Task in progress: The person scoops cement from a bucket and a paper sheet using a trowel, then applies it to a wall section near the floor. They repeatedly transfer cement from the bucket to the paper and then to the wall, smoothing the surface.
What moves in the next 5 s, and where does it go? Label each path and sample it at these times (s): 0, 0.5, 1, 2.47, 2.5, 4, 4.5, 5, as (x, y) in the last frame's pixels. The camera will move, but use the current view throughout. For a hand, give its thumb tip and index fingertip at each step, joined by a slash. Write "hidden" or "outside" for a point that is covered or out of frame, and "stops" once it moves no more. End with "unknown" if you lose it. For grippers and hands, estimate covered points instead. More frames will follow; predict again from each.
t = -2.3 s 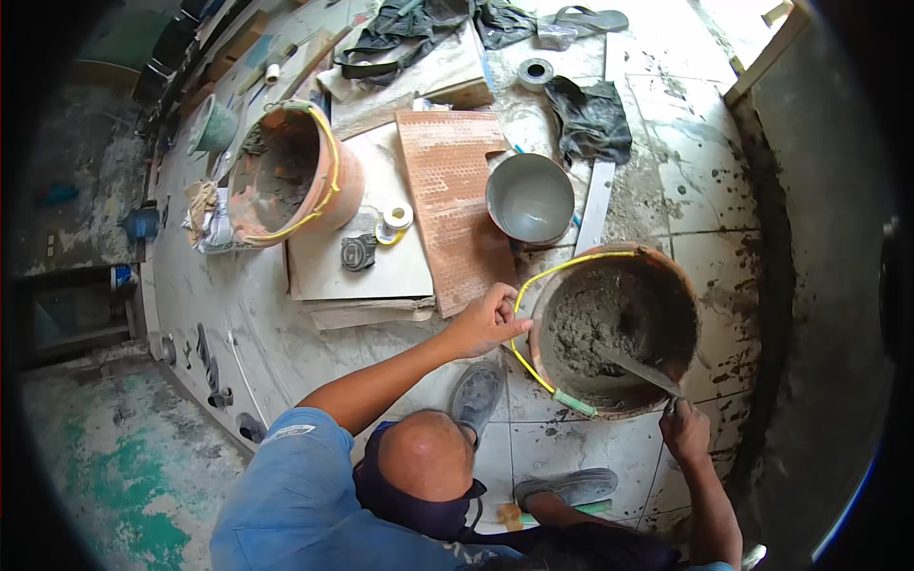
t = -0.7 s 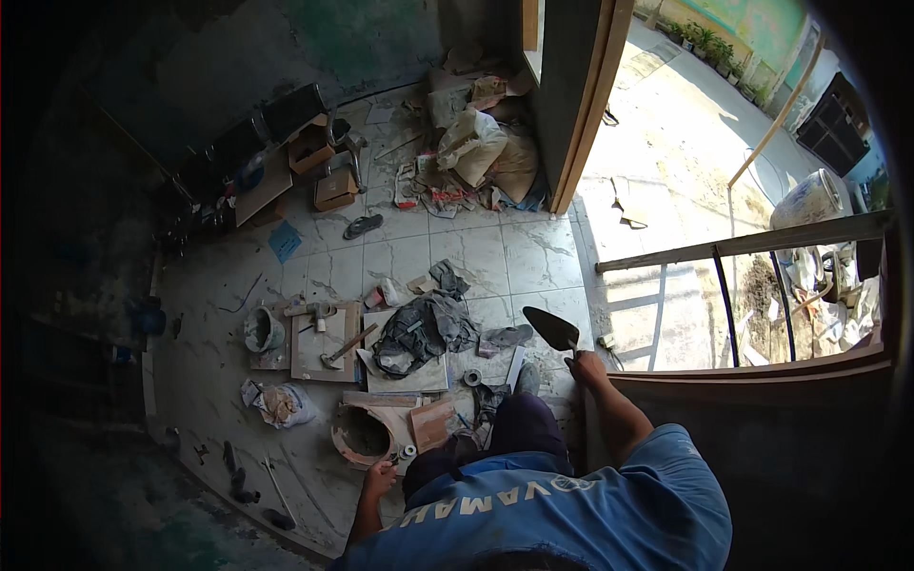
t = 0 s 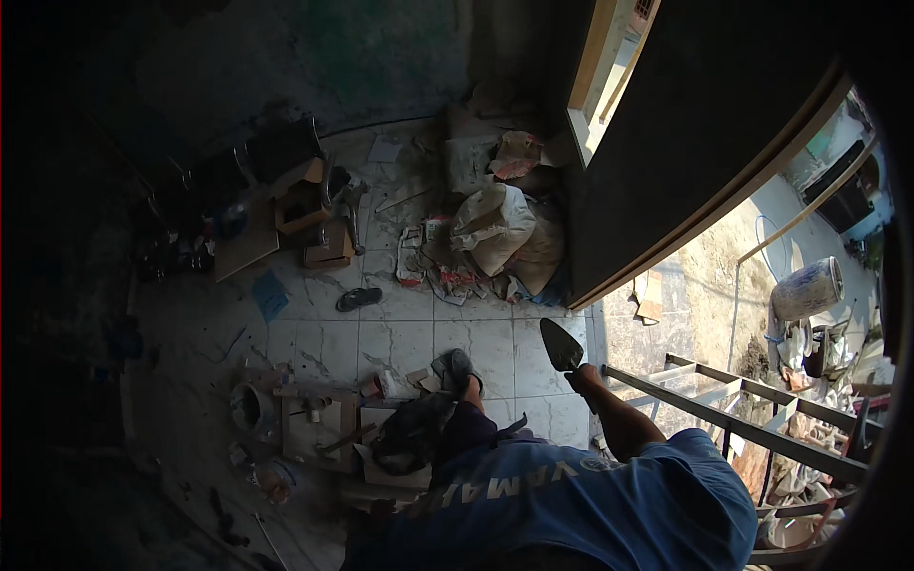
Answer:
metal trowel with wooden handle: (566, 351) (537, 260) (507, 176) (501, 175) (502, 173) (487, 164) (502, 172) (505, 170)
brown paper sheet: (517, 154) (517, 154) (517, 154) (495, 102) (490, 105) (460, 121) (466, 94) (474, 140)
left hand: (374, 465)/(382, 467) (375, 224)/(370, 222) (322, 236)/(318, 242) (467, 111)/(473, 110) (464, 116)/(470, 116) (464, 124)/(470, 127) (458, 91)/(456, 96) (455, 131)/(457, 133)
right hand: (564, 374)/(576, 377) (532, 281)/(540, 295) (499, 185)/(505, 198) (488, 178)/(490, 187) (490, 175)/(492, 184) (487, 161)/(482, 167) (496, 171)/(493, 179) (489, 163)/(486, 167)

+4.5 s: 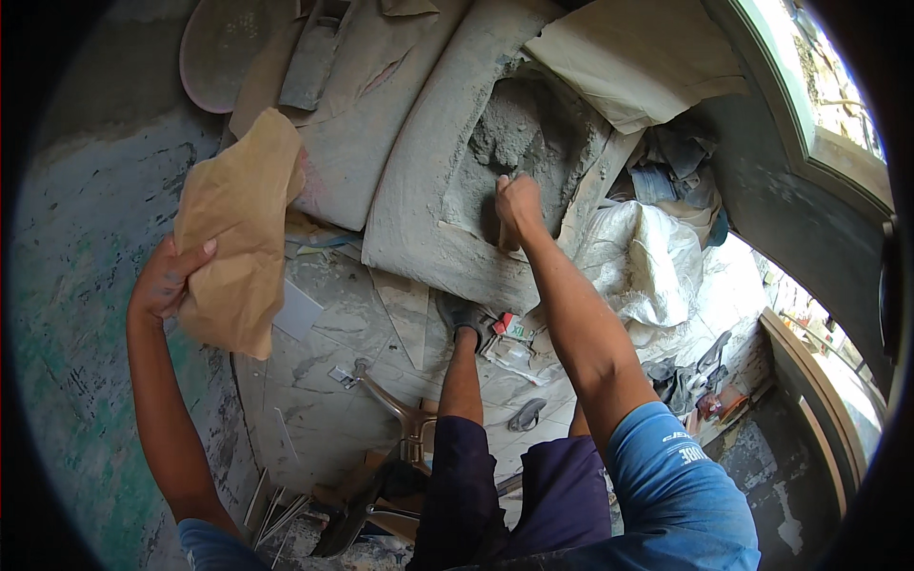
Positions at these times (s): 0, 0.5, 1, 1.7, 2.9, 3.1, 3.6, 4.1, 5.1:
metal trowel with wooden handle: (507, 154) (522, 157) (538, 162) (458, 215) (536, 121) (533, 123) (589, 179) (788, 457) (754, 513)
brown paper sheet: (240, 233) (403, 200) (405, 189) (418, 197) (440, 189) (438, 190) (485, 224) (734, 528) (749, 513)
left hand: (213, 242)/(225, 228) (351, 248)/(345, 225) (352, 252)/(357, 239) (377, 259)/(387, 244) (372, 223)/(386, 214) (378, 232)/(385, 214) (408, 266)/(425, 242) (700, 529)/(705, 489) (768, 506)/(763, 499)
right hand: (501, 174)/(512, 188) (477, 181)/(474, 186) (537, 203)/(543, 220) (466, 271)/(480, 269) (512, 185)/(526, 180) (507, 193)/(522, 190) (559, 262)/(571, 258) (726, 508)/(737, 484) (741, 521)/(736, 520)

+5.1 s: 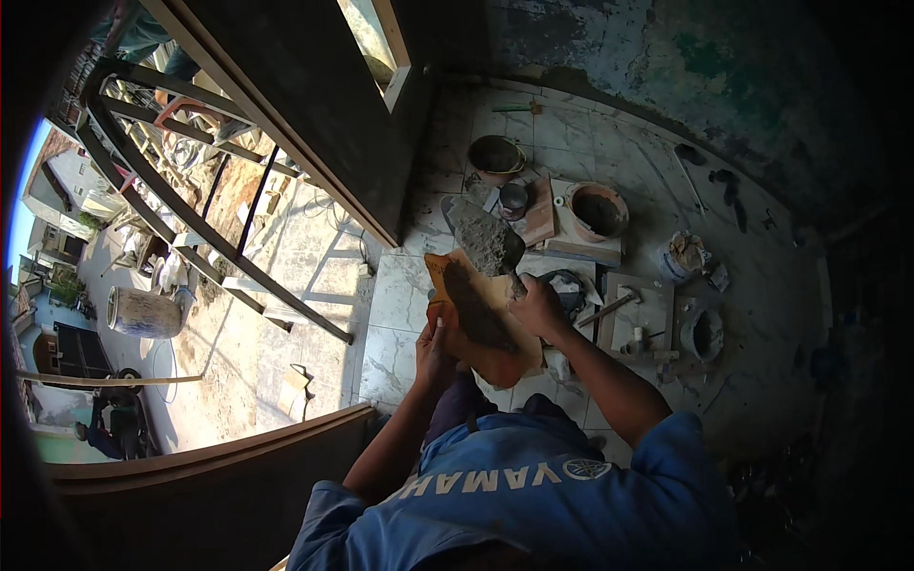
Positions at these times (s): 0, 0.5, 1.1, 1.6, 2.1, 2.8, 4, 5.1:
metal trowel with wooden handle: (491, 246) (510, 116) (507, 47) (496, 13) (479, 9) (459, 41) (454, 145) (484, 136)
brown paper sheet: (483, 320) (469, 163) (476, 64) (481, 27) (473, 14) (482, 52) (483, 150) (485, 154)
left hand: (440, 318)/(451, 308) (436, 146)/(449, 154) (455, 53)/(464, 57) (465, 28)/(471, 31) (466, 21)/(467, 24) (488, 54)/(483, 59) (506, 147)/(506, 148) (507, 159)/(511, 161)
right hand: (509, 300)/(521, 290) (505, 162)/(511, 158) (499, 67)/(506, 68) (497, 26)/(502, 26) (489, 14)/(492, 14) (481, 38)/(478, 37) (463, 134)/(458, 132) (484, 123)/(483, 121)

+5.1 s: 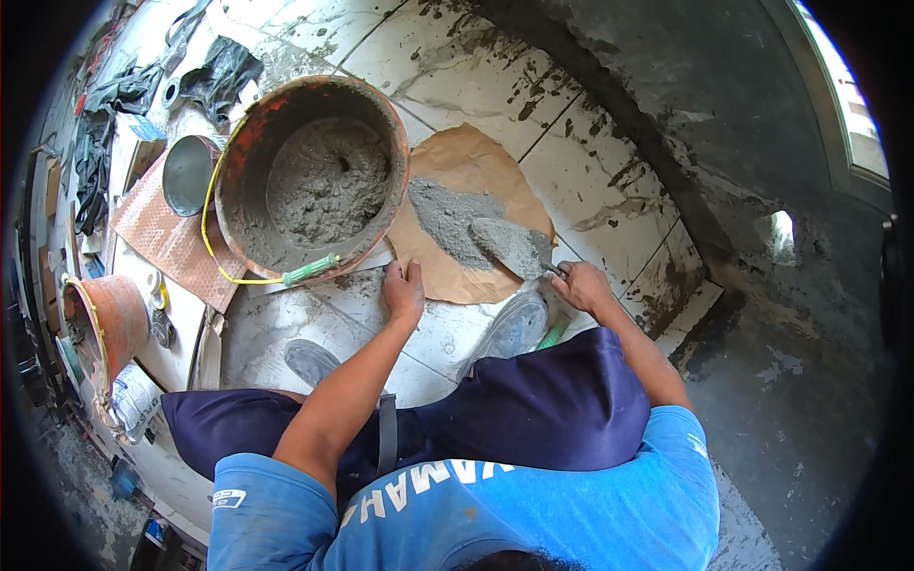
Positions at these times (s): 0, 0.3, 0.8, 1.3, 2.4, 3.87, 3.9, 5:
metal trowel with wooden handle: (520, 251) (524, 245) (527, 147) (567, 45) (525, 149) (504, 230) (508, 226) (533, 92)
left hand: (413, 260)/(409, 269) (402, 265)/(380, 263) (398, 333)/(381, 312) (298, 415)/(273, 370) (258, 372)/(230, 319) (256, 373)/(225, 317) (255, 375)/(224, 319) (254, 409)/(220, 358)
right hand: (553, 278)/(564, 281) (556, 276)/(569, 279) (567, 179)/(580, 178) (599, 79)/(604, 90) (565, 184)/(581, 181) (544, 257)/(554, 251) (547, 255)/(559, 250) (576, 114)/(584, 109)

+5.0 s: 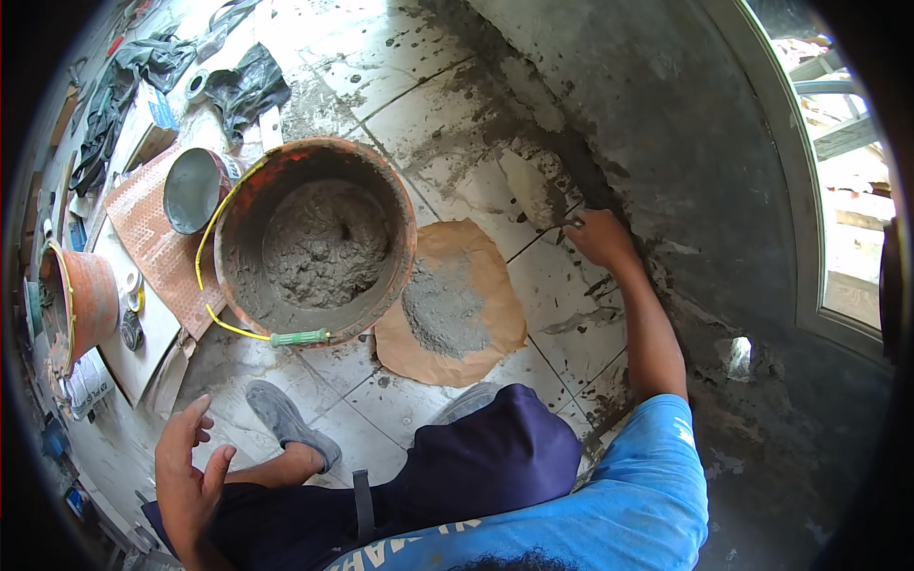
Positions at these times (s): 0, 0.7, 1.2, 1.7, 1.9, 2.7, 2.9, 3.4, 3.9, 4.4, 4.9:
metal trowel with wooden handle: (537, 196) (487, 294) (469, 343) (500, 314) (502, 303) (489, 292) (456, 328) (490, 318) (590, 201) (542, 185) (532, 160)
left hand: (227, 456)/(201, 403) (228, 443)/(205, 385) (240, 402)/(226, 343) (223, 417)/(205, 361) (221, 428)/(197, 374) (248, 413)/(232, 351) (239, 419)/(221, 356) (228, 416)/(209, 357) (228, 435)/(204, 378) stops
right hand: (571, 226)/(579, 221) (514, 335)/(525, 328) (492, 383)/(502, 383) (536, 357)/(550, 357) (555, 344)/(553, 344) (505, 330)/(522, 327) (483, 356)/(495, 350) (532, 354)/(544, 350) (615, 248)/(616, 258) (557, 218)/(564, 217) (552, 186)/(561, 184)

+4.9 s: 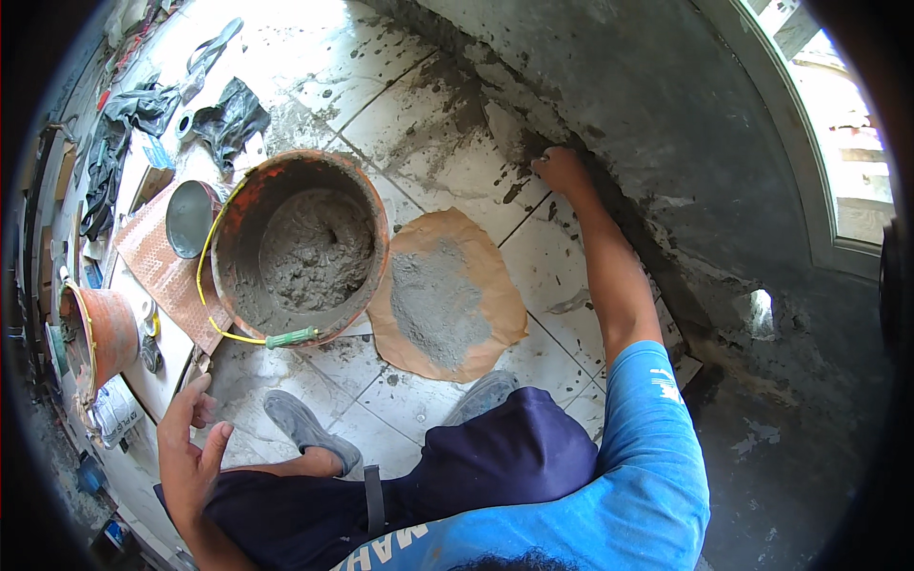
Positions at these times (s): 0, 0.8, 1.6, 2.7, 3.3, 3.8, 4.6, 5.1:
metal trowel with wooden handle: (513, 140) (439, 184) (494, 257) (472, 333) (532, 289) (473, 342) (504, 322) (628, 241)
left hand: (227, 432)/(202, 383) (225, 428)/(198, 373) (222, 411)/(201, 356) (215, 408)/(196, 354) (240, 401)/(221, 343) (246, 409)/(227, 354) (233, 392)/(217, 336) (240, 384)/(225, 335)
right hand: (536, 162)/(547, 160) (495, 222)/(512, 229) (526, 297)/(536, 291) (531, 367)/(532, 364) (570, 320)/(584, 314) (499, 377)/(512, 369) (544, 355)/(553, 347) (650, 280)/(654, 285)

